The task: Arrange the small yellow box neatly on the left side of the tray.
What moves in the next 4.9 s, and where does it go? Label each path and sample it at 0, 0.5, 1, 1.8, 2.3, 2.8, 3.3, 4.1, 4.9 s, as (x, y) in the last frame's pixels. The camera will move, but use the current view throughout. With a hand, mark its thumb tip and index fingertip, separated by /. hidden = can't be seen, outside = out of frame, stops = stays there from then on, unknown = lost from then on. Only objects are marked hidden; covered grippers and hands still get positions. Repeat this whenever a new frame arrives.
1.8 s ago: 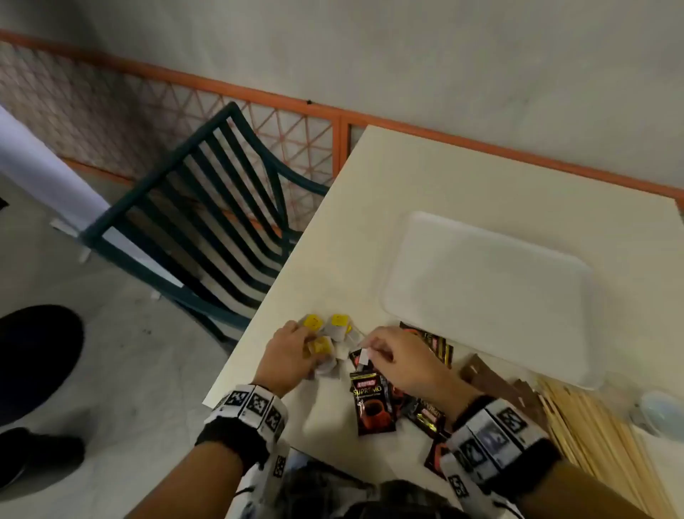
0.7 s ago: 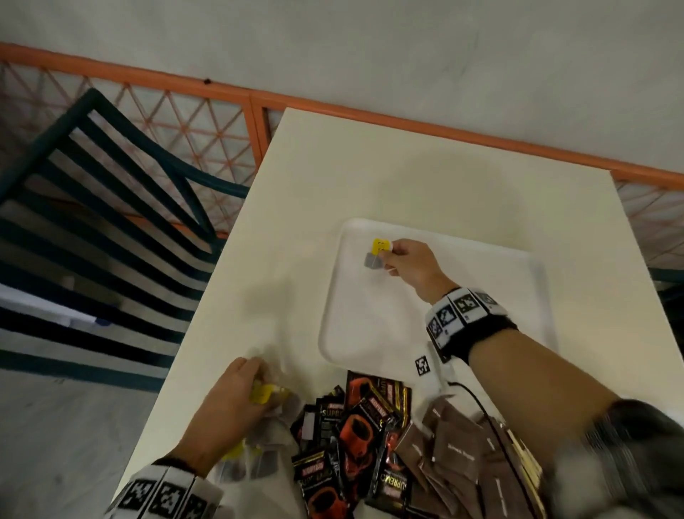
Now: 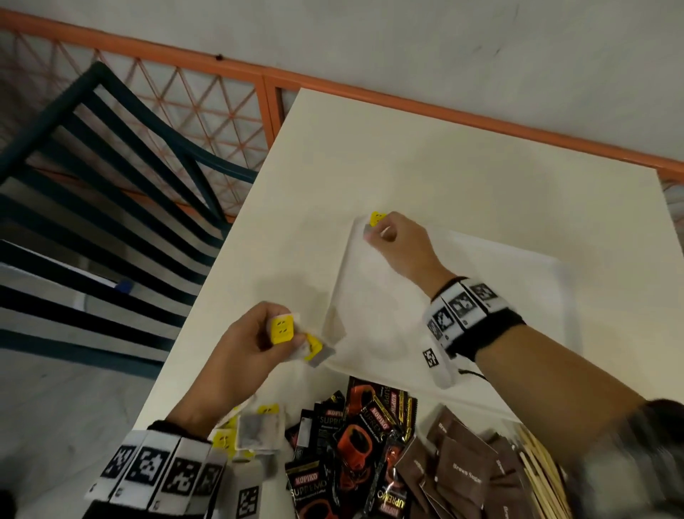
tea bag with yellow tag: (315, 348) (355, 306) (374, 241) (365, 256) stops
tea bag with yellow tag: (282, 330) (321, 282) (315, 286) (345, 279) (357, 294) (354, 289) stops
tea bag with yellow tag: hidden hidden hidden hidden (233, 403) (238, 393) (281, 375) (346, 326) (345, 328)
tea bag with yellow tag: (260, 428) (260, 428) (260, 428) (260, 428) (260, 428) (260, 428) (260, 428) (267, 425) (268, 402)
left hand: (299, 338)/(294, 326) (337, 286)/(332, 277) (320, 275)/(326, 269) (339, 274)/(341, 268) (262, 366)/(252, 349) (235, 405)/(233, 386) (291, 376)/(281, 371) (277, 429)/(278, 402) (280, 389)/(278, 386)
right hand: (366, 233)/(374, 234) (358, 315)/(355, 307) (375, 249)/(375, 246) (349, 288)/(347, 292) (356, 300)/(362, 303) (353, 298)/(370, 296) (285, 380)/(285, 377) (350, 327)/(353, 324) (325, 366)/(325, 356)

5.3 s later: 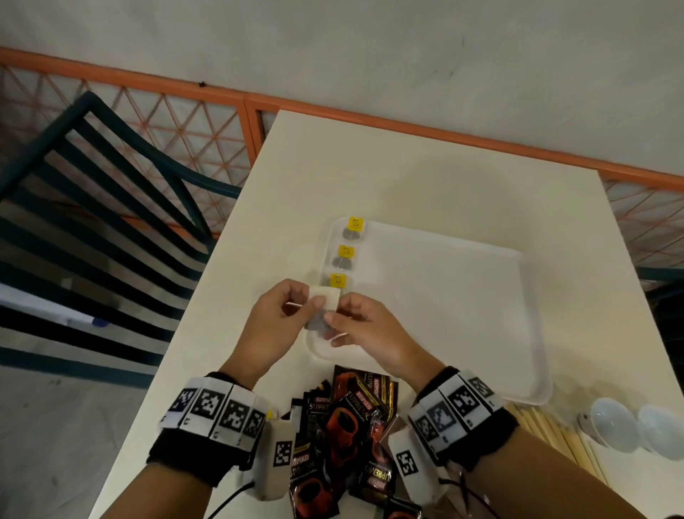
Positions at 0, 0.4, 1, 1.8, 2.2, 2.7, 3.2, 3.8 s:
tea bag with yellow tag: (322, 305) (375, 251) (393, 218) (377, 238) stops
tea bag with yellow tag: (262, 430) (262, 430) (262, 423) (261, 413) (304, 306) (331, 296) (373, 257) (370, 255)
tea bag with yellow tag: (217, 421) (217, 421) (217, 421) (217, 421) (217, 421) (217, 421) (215, 416) (239, 370)
tea bag with yellow tag: hidden hidden (212, 436) hidden hidden hidden (211, 449) (238, 393)
left hand: (319, 297)/(315, 299) (318, 368)/(310, 360) (271, 438)/(283, 420) (274, 419)/(265, 419) (315, 304)/(310, 291) (280, 316)/(274, 296) (215, 441)/(213, 405) (237, 387)/(230, 360)
right hand: (325, 315)/(324, 314) (375, 257)/(382, 257) (392, 229)/(395, 226) (377, 238)/(394, 234) (338, 305)/(332, 295) (342, 307)/(336, 301) (373, 265)/(378, 267) (275, 341)/(275, 334)

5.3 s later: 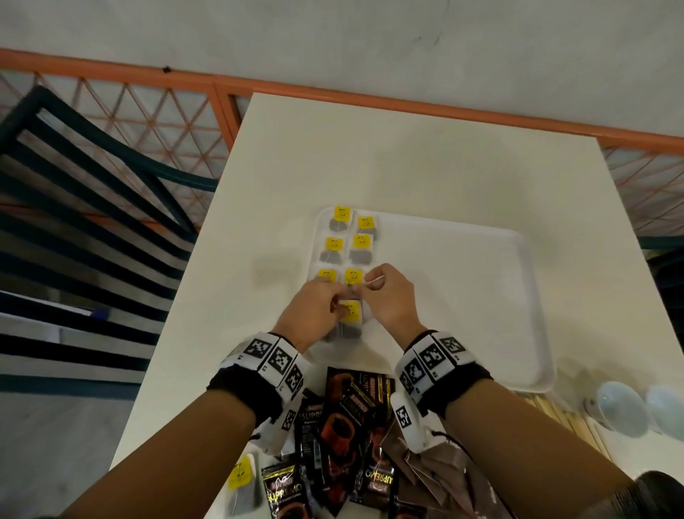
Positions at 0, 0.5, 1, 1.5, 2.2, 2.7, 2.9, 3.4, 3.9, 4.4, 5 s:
tea bag with yellow tag: (326, 277) (326, 277) (326, 277) (326, 277) (326, 277) (326, 277) (326, 277) (326, 277) (325, 288) (320, 295) (329, 261)
left hand: (346, 306)/(353, 293) (319, 246)/(328, 242) (339, 241)/(344, 221) (331, 257)/(340, 243) (331, 249)/(320, 250) (326, 242)/(323, 239) (326, 243)/(323, 239) (324, 236)/(319, 230) (322, 296)/(319, 280) (315, 301)/(323, 279) (325, 269)/(332, 242)
right hand: (355, 285)/(366, 280) (391, 231)/(382, 224) (369, 228)/(365, 222) (362, 223)/(371, 212) (353, 241)/(364, 246) (355, 250)/(371, 240) (353, 246)/(371, 234) (358, 244)/(375, 229) (345, 292)/(356, 276) (346, 275)/(355, 260) (360, 264)/(373, 251)

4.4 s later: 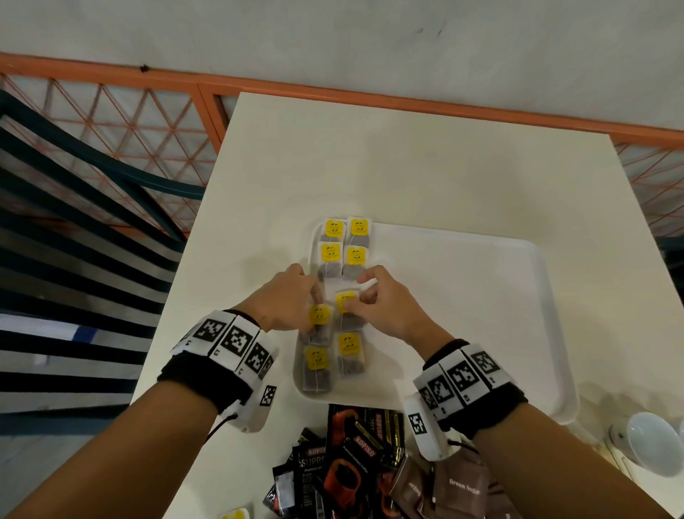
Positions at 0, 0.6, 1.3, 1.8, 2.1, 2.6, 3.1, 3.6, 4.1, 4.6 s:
tea bag with yellow tag: (318, 321) (328, 282) stops
tea bag with yellow tag: (315, 367) (315, 367) (315, 367) (317, 372) (323, 375) (322, 320) (326, 320) (323, 312) stops
tea bag with yellow tag: (348, 308) (357, 288) stops
tea bag with yellow tag: (349, 352) (349, 352) (349, 352) (353, 356) (360, 348) (353, 315) stops
tea bag with yellow tag: (236, 515) (236, 515) (236, 515) (236, 515) (236, 515) (236, 515) (236, 515) (236, 515) (256, 498) (271, 479)
left hand: (313, 328)/(321, 301) (323, 291)/(330, 260) (323, 298)/(321, 277) (312, 382)/(312, 347) (316, 379)/(319, 353) (316, 323)/(317, 301) (324, 340)/(328, 311) (279, 358)/(276, 354) outside/(231, 508) outside/(251, 504)
right hand: (346, 298)/(356, 279) (362, 284)/(376, 270) (361, 278)/(373, 271) (344, 365)/(352, 336) (356, 350)/(359, 334) (357, 315)/(352, 297) (359, 318)/(355, 299) (344, 325)/(340, 310) outside/(235, 501) outside/(261, 485)

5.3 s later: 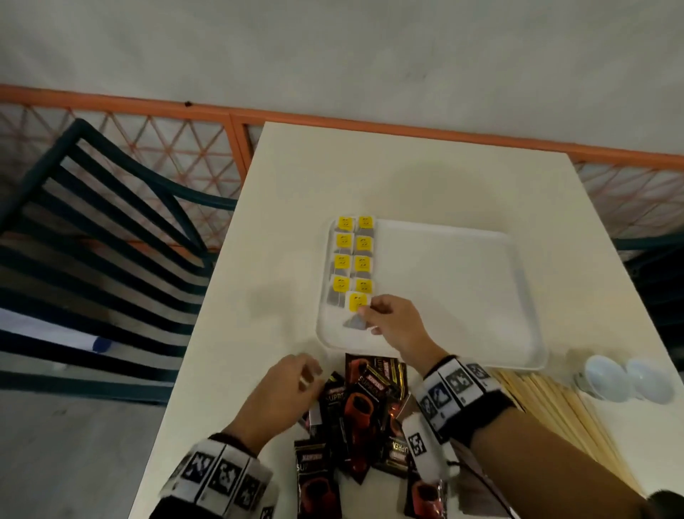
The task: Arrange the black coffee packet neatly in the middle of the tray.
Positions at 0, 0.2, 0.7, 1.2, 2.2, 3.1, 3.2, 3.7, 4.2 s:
tea bag with yellow tag: (358, 308) (351, 302) (342, 303) stops
black coffee packet: (316, 479) (317, 480) (304, 457) (341, 386) (461, 336) (391, 228) stops
black coffee packet: hidden hidden hidden hidden (375, 382) (352, 327) (356, 323) (371, 283) (414, 236)
left hand: (325, 373)/(321, 368) (333, 467)/(316, 421) (308, 459)/(302, 437) (340, 395)/(334, 386) (364, 384)/(368, 379) (341, 340)/(351, 330) (346, 338)/(354, 331) (362, 294)/(366, 300) (393, 407)/(377, 363)
right hand: (358, 308)/(365, 312) (350, 302)/(361, 302) (353, 304)/(362, 299) (352, 409)/(350, 410) (477, 351)/(475, 349) (397, 240)/(403, 238) (395, 239)/(402, 238) (391, 266)/(381, 279) (420, 246)/(418, 247)

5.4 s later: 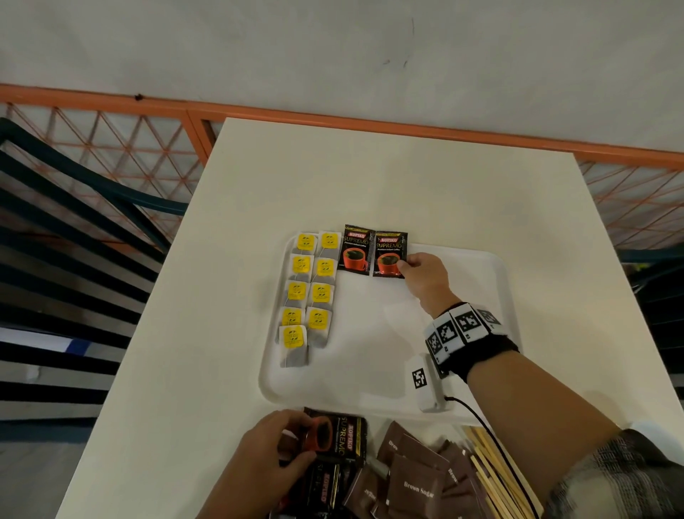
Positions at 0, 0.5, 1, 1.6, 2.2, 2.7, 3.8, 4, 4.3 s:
black coffee packet: (333, 434) (332, 418) (333, 416) (359, 413) (390, 405) (386, 327) (392, 270) stops
black coffee packet: hidden (334, 449) (334, 449) (329, 469) (307, 425) (364, 382) (358, 262) stops
left hand: (312, 456)/(317, 429) (302, 436)/(314, 424) (305, 431)/(314, 418) (328, 455)/(318, 436) (302, 384)/(311, 388) (359, 352)/(348, 368) (349, 257)/(344, 247) stops
right hand: (401, 259)/(402, 260) (400, 262)/(405, 262) (401, 258)/(411, 260) (358, 390)/(352, 383) (396, 383)/(384, 374) (396, 335)/(400, 316) (405, 269)/(407, 266) (403, 266)/(407, 265) (405, 262)/(417, 257)

